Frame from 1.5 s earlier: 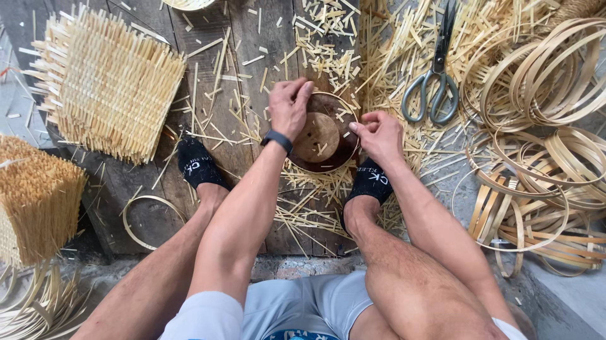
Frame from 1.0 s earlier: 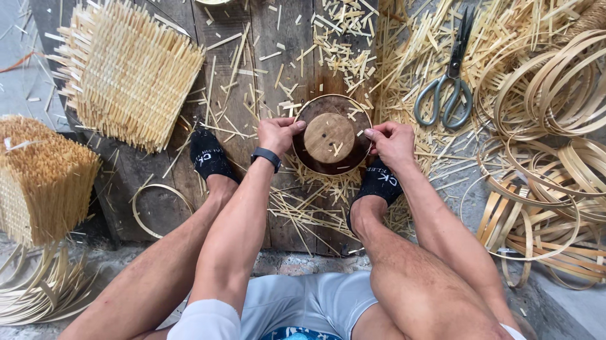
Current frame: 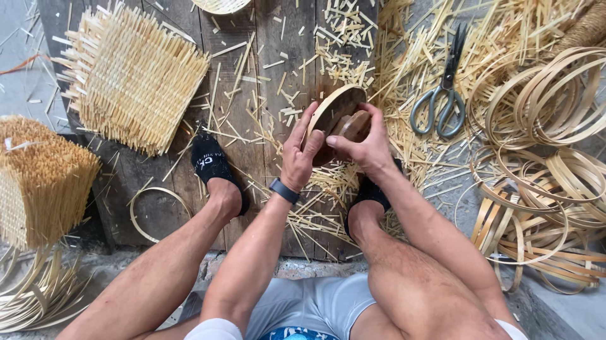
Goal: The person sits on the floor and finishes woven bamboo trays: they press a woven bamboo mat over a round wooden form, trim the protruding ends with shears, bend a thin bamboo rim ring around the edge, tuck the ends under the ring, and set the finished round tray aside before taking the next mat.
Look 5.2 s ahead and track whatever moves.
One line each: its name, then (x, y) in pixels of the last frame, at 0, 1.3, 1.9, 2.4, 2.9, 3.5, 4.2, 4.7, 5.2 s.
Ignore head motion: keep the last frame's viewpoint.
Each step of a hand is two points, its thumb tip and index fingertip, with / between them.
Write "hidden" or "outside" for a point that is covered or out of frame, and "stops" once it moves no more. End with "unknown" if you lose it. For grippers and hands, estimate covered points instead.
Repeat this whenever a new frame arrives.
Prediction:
round dark wooden form: (343, 125) (379, 162) (385, 162) (328, 118) (320, 125) hidden hidden hidden hidden
round woven bamboo tray: (329, 113) (269, 10) outside outside stops
woven bamboo mat: (135, 80) (135, 80) (135, 80) (131, 74) (111, 69) (321, 117) stops
thin bamboo rim ring: hidden hidden hidden hidden hidden hidden (589, 90) outside (430, 171)
left hand: (320, 136)/(315, 108) (261, 64)/(276, 53) (228, 7)/outside (191, 112)/(146, 75) (134, 106)/(119, 77) (299, 153)/(292, 130) (267, 115)/(235, 99) (260, 95)/(247, 81) (330, 138)/(352, 151)
right hand: (332, 144)/(364, 106) (412, 168)/(392, 151) (419, 167)/(399, 154) (349, 129)/(343, 118) (353, 143)/(348, 141) (356, 130)/(360, 121) (526, 108)/(552, 107) outside (537, 167)/(495, 166)

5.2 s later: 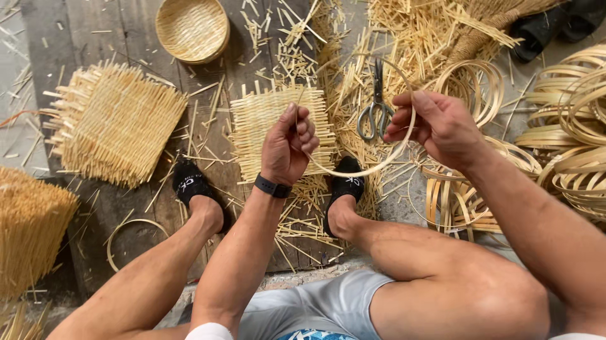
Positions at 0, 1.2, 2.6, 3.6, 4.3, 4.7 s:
thin bamboo rim ring: (358, 115) (287, 142) (282, 135) (283, 127) (283, 131) (281, 124)
left hand: (288, 105)/(305, 113) (234, 109)/(238, 129) (249, 134)/(246, 132) (274, 104)/(272, 96) (274, 97)/(275, 102) (286, 112)/(273, 98)
right hand: (417, 97)/(397, 105) (321, 94)/(322, 117) (314, 125)/(316, 123) (266, 168)/(261, 131) (284, 95)/(283, 99) (362, 83)/(363, 89)

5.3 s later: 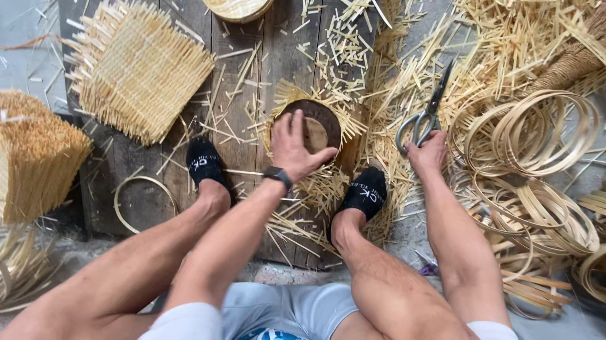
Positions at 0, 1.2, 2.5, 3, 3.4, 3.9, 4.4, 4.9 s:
round dark wooden form: (309, 130) (326, 132) (321, 134) (321, 132) (319, 133) (311, 129) (313, 128) (316, 131)
large metal shears: (429, 113) (379, 127) (369, 123) (368, 120) (364, 117) (369, 117) (367, 117) (357, 115)
woven bamboo mat: (311, 127) (324, 130) (319, 133) (319, 132) (317, 133) (311, 128) (313, 128) (316, 131)
left hand: (326, 150)/(296, 113) (333, 158)/(336, 111) (324, 159)/(335, 118) (333, 155)/(324, 106) (330, 158)/(328, 110) (319, 161)/(327, 115) (335, 152)/(318, 103) (317, 164)/(340, 123)
right hand: (409, 145)/(429, 136) (396, 133)/(406, 134) (392, 127)/(402, 124) (386, 124)/(397, 122) (385, 123)/(395, 127) (395, 122)/(398, 128) (393, 124)/(395, 122) (396, 116)/(395, 120)

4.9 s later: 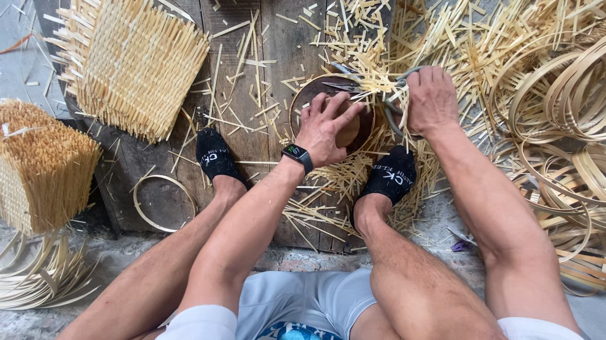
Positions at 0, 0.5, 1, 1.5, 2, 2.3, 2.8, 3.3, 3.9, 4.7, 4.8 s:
round dark wooden form: (332, 115) (331, 116) (330, 120) (343, 122) (342, 122) (341, 115) (336, 117) (362, 121) (398, 135) (405, 150) (401, 148)
large metal shears: (379, 89) (384, 89) (473, 76) stops
woven bamboo mat: (332, 115) (331, 116) (332, 117) (345, 118) (343, 121) (342, 115) (336, 119) (358, 108) (303, 99) outside outside
left hand: (337, 152)/(360, 104) (318, 154)/(359, 122) (324, 77)/(318, 73) (346, 67)/(341, 63) (308, 113)/(302, 111) (311, 128)/(313, 126) (315, 132)/(312, 128) (333, 123)/(335, 102) (335, 134)/(329, 113) outside outside
right hand: (426, 86)/(425, 90) (416, 94)/(422, 95) (432, 107)/(457, 97) (382, 113)/(385, 117) (379, 128)/(382, 128) (378, 136)/(376, 134) (369, 134)/(376, 130) (352, 140)/(375, 113) (419, 150)/(404, 131) (429, 164)/(417, 149) (425, 161)/(413, 145)

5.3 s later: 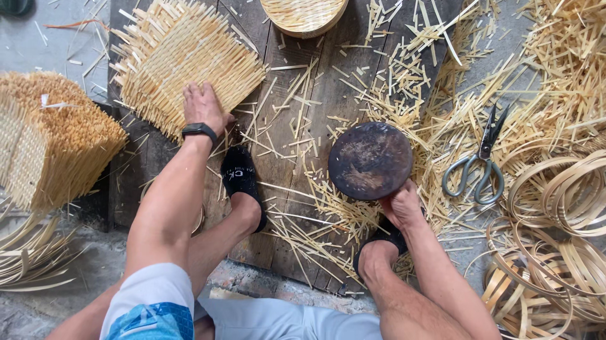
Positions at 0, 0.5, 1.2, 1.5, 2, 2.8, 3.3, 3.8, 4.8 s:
round dark wooden form: (370, 161) (353, 167) (353, 167) hidden hidden hidden hidden hidden hidden
woven bamboo mat: (189, 64) (191, 66) (167, 59) (357, 165) stops
thin bamboo rim ring: (173, 208) (173, 208) (173, 208) (173, 208) (173, 208) (158, 157) (386, 180) (394, 228) (399, 214)
left hand: (236, 118)/(207, 81) (214, 112)/(210, 114) (192, 93)/(191, 83) (341, 218)/(352, 203) (317, 161)/(300, 142) (220, 152)/(220, 154) (367, 214)/(369, 184) (379, 169)/(372, 189) (387, 157)/(381, 178)
right hand: (387, 181)/(383, 168) (380, 201)/(371, 197) (404, 192)/(394, 184) (392, 180)/(393, 174) (393, 179)/(401, 175) (446, 184)/(440, 179) (443, 167)/(421, 162) (396, 191)/(403, 184) (479, 199)/(457, 212)

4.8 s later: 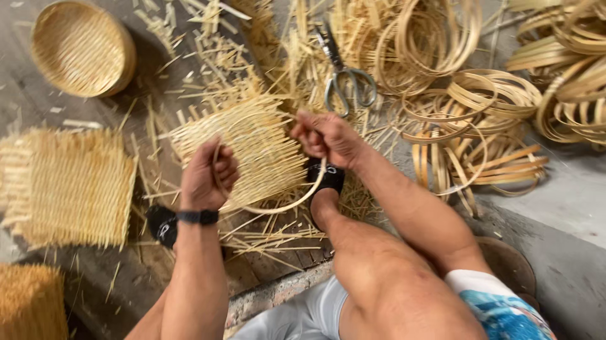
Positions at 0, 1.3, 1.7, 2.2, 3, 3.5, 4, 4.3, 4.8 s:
round dark wooden form: hidden hidden hidden hidden hidden hidden hidden (216, 124) (232, 141)
large metal shears: (341, 70) (341, 70) (341, 70) (341, 70) (341, 70) (341, 70) (341, 70) (341, 70) (357, 87)
woven bamboo mat: (241, 151) (241, 151) (241, 151) (241, 151) (244, 138) (242, 152) (233, 156) (224, 131) (234, 135)
thin bamboo rim ring: (270, 170) (233, 161) (235, 163) (237, 162) (236, 150) (235, 151) (227, 161) hidden hidden
left hand: (215, 137)/(222, 157) (199, 166)/(194, 165) (203, 170)/(198, 169) (202, 171)/(198, 169) (216, 126)/(218, 121) (214, 117)/(218, 119) (230, 144)/(209, 124) (231, 153)/(232, 147) (258, 144)/(210, 120)
right hand: (304, 114)/(299, 136) (266, 142)/(267, 135) (265, 139)/(265, 132) (268, 140)/(268, 132) (230, 189)/(204, 167) (222, 114)/(228, 119) (360, 55)/(370, 41) (358, 111)/(361, 103) (362, 108)/(362, 99)

